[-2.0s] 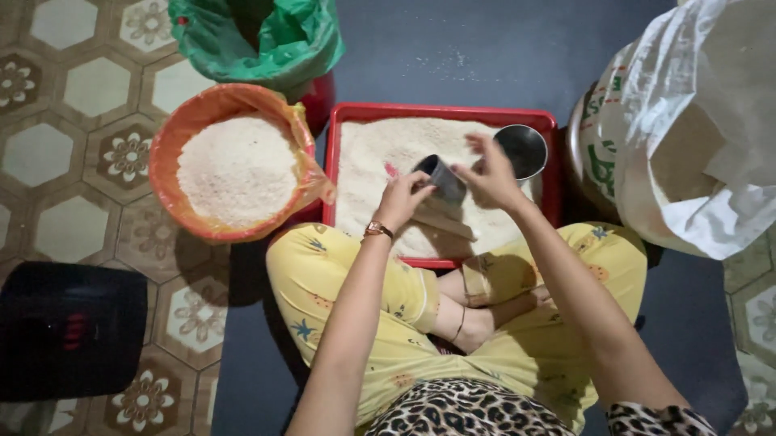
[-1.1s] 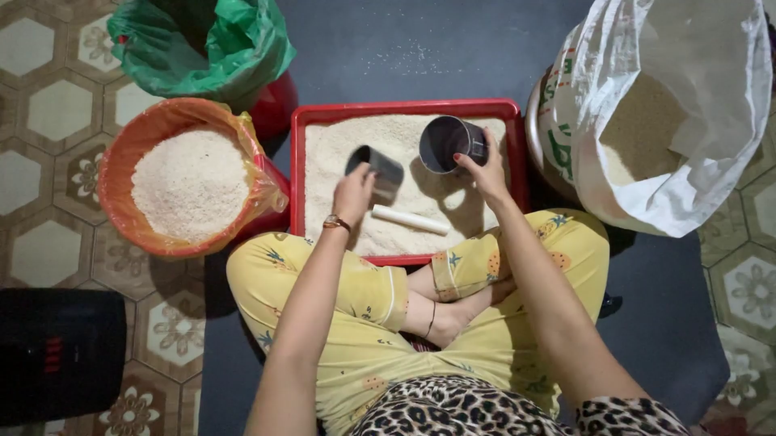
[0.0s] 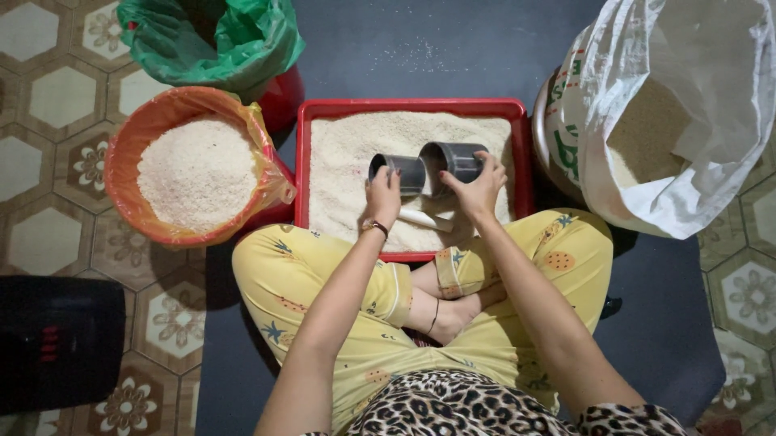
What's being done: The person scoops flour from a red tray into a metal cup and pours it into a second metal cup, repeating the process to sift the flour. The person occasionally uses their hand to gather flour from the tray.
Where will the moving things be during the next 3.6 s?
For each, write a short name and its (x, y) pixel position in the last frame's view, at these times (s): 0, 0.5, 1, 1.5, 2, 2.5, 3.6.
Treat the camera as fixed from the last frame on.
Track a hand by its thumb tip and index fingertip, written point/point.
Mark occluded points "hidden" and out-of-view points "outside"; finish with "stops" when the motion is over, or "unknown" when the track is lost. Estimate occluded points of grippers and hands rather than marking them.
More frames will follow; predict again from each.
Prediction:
small metal cup: (398, 173) (413, 169) (405, 164) stops
large metal cup: (453, 167) (478, 138) (443, 127) (471, 125) (474, 147) stops
short white pipe: (420, 218) (420, 218) (420, 218) (420, 218) (420, 218) (406, 213) (397, 208)
left hand: (396, 172)/(398, 172) (420, 186)/(422, 186) (408, 197)/(404, 189) (390, 172)/(386, 162) (393, 171)/(388, 161) (389, 181)/(387, 167) (442, 431)/outside
right hand: (439, 178)/(477, 155) (460, 161)/(506, 139) (428, 171)/(454, 132) (459, 139)/(497, 124) (469, 169)/(492, 163) (414, 221)/(414, 208) (411, 204)/(405, 182)

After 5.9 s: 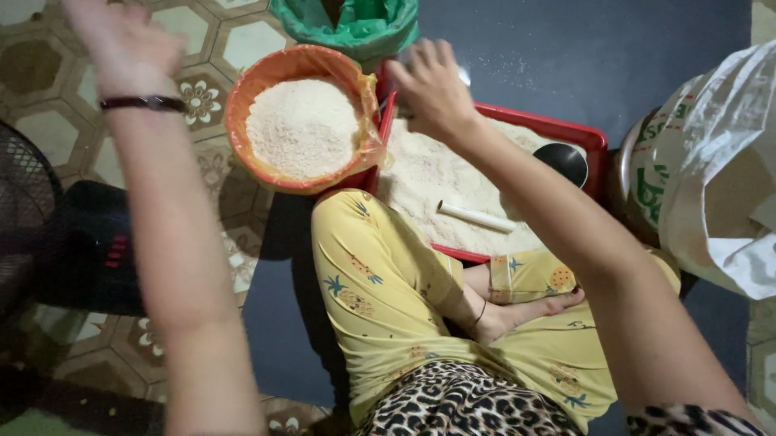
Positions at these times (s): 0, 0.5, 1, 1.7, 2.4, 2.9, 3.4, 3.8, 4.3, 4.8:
small metal cup: (434, 87) (483, 178) (474, 181) (444, 164) (461, 181) (477, 172) (476, 178) (486, 179) stops
large metal cup: (559, 167) (559, 167) (547, 174) (535, 171) (526, 185) (559, 168) (531, 144) (555, 157) (571, 173) (570, 165)
left hand: outside (407, 62)/(418, 55) (447, 162)/(422, 158) (432, 157)/(432, 160) (475, 190)/(476, 183) (472, 195)/(484, 189) (473, 206)/(471, 201) (485, 200)/(487, 200) (487, 201)/(489, 201) (442, 152)/(441, 147)
right hand: (405, 118)/(393, 66) (479, 205)/(473, 173) (552, 182)/(586, 176) (529, 178)/(561, 161) (498, 200)/(538, 175) (539, 186)/(588, 163) (514, 185)/(535, 144) (554, 161)/(592, 158) (557, 190)/(585, 190) (469, 223)/(475, 211)

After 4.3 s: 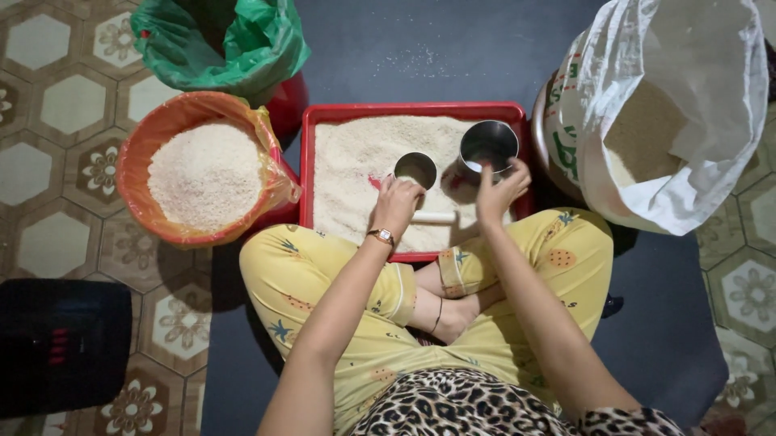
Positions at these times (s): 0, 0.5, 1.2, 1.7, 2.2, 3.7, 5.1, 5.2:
small metal cup: (415, 173) (412, 170) (412, 170) (415, 166) (373, 128) (394, 181) (370, 171) (366, 180)
short white pipe: (424, 217) (413, 211) (423, 143) (363, 164) stops
left hand: (421, 195)/(424, 195) (362, 159)/(360, 154) (356, 155)/(354, 151) (402, 166)/(390, 156) (343, 148)/(357, 142) (399, 183)/(392, 180) (388, 186)/(381, 184) (387, 192)/(381, 191)
right hand: (482, 169)/(508, 163) (411, 220)/(414, 207) (420, 154)/(421, 138) (415, 202)/(427, 170) (371, 160)/(381, 100) (449, 168)/(465, 136) (462, 181)/(485, 149) (460, 190)/(481, 157)

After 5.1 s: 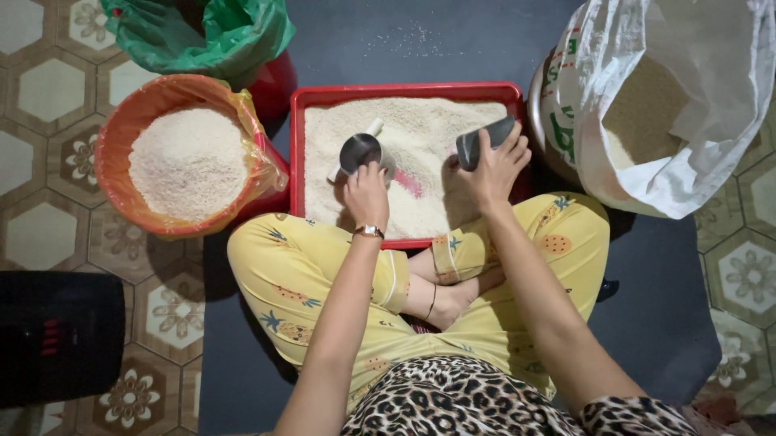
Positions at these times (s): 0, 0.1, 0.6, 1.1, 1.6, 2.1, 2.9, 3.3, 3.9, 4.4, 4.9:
small metal cup: (365, 157) (361, 166) (389, 166) (412, 161) (408, 164) (408, 164) (408, 164) (408, 164) (408, 151) (198, 116) (218, 102)
large metal cup: (486, 143) (484, 147) (448, 162) (466, 130) (437, 118) (467, 125) (490, 118) stops
short white pipe: (358, 149) (358, 149) (358, 149) (358, 149) (366, 144) (357, 152) (407, 147) (412, 174) (395, 199) stops
left hand: (384, 172)/(376, 170) (383, 179)/(377, 178) (397, 175)/(398, 177) (415, 188)/(414, 183) (379, 148)/(372, 141) (357, 161)/(347, 155) (398, 158)/(398, 146) (400, 156)/(399, 154) (388, 156)/(391, 159) (327, 146)/(335, 146) (326, 146)/(334, 146)
right hand: (459, 166)/(482, 132) (457, 175)/(478, 141) (421, 181)/(455, 149) (446, 156)/(483, 115) (434, 166)/(425, 125) (458, 136)/(490, 108) (432, 145)/(435, 120) (423, 185)/(417, 165) (400, 190)/(423, 127) (257, 138)/(180, 77) (266, 108)/(210, 57)

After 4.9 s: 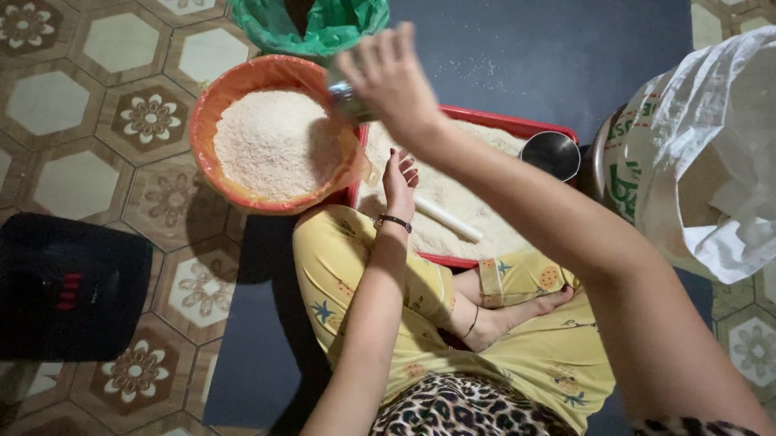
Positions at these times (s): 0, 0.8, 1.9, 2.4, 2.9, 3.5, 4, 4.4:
small metal cup: (353, 93) (387, 142) (439, 161) (426, 152) (454, 169) stops
large metal cup: (549, 159) (544, 159) (514, 157) (492, 167) (521, 139) (531, 147) (526, 161) (528, 158)
short white pipe: (446, 219) (446, 219) (446, 219) (446, 219) (446, 219) (446, 219) (446, 219) (439, 204)
left hand: (398, 153)/(403, 154) (393, 152)/(390, 153) (442, 166)/(439, 168) (431, 159)/(431, 158) (447, 191)/(444, 192) (457, 188)/(455, 186) (417, 169)/(406, 171) (413, 176)/(402, 181)
right hand: (376, 107)/(347, 51) (546, 170)/(580, 146) (488, 178)/(530, 148) (499, 167)/(528, 159) (492, 176)/(546, 146) (516, 161)/(560, 154) (522, 170)/(536, 165) (437, 217)/(442, 200)

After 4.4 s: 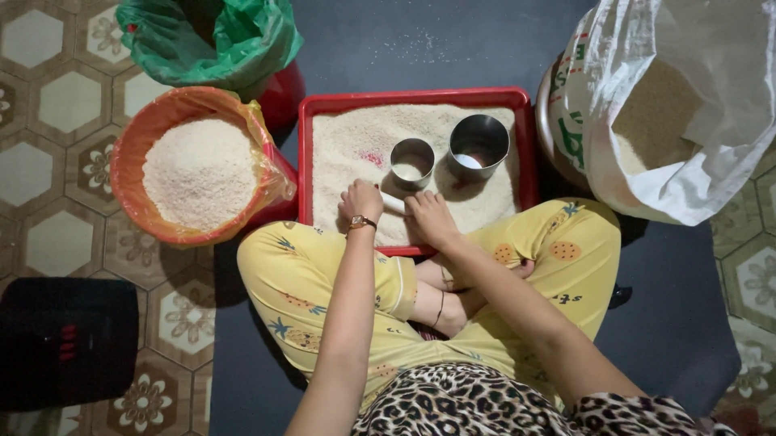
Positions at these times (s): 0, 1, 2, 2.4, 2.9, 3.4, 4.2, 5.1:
small metal cup: (412, 163) (412, 163) (400, 154) (274, 116) (215, 139) (353, 119) (400, 170) (400, 170)
short white pipe: (404, 207) (420, 151) (412, 207) (412, 207) (412, 207) (412, 207) (404, 213) (402, 220)
left hand: (374, 183)/(365, 189) (352, 156)/(361, 163) (380, 164)/(381, 152) (179, 196)/(168, 183) (157, 173)/(116, 166) (160, 159)/(113, 152) (207, 139)/(178, 126) (213, 131)/(181, 117)
right hand: (407, 219)/(407, 202) (423, 163)/(423, 146) (399, 191)/(408, 131) (304, 147)/(246, 84) (232, 127)/(167, 113) (349, 151)/(359, 87) (416, 204)/(427, 167) (402, 231)/(413, 196)

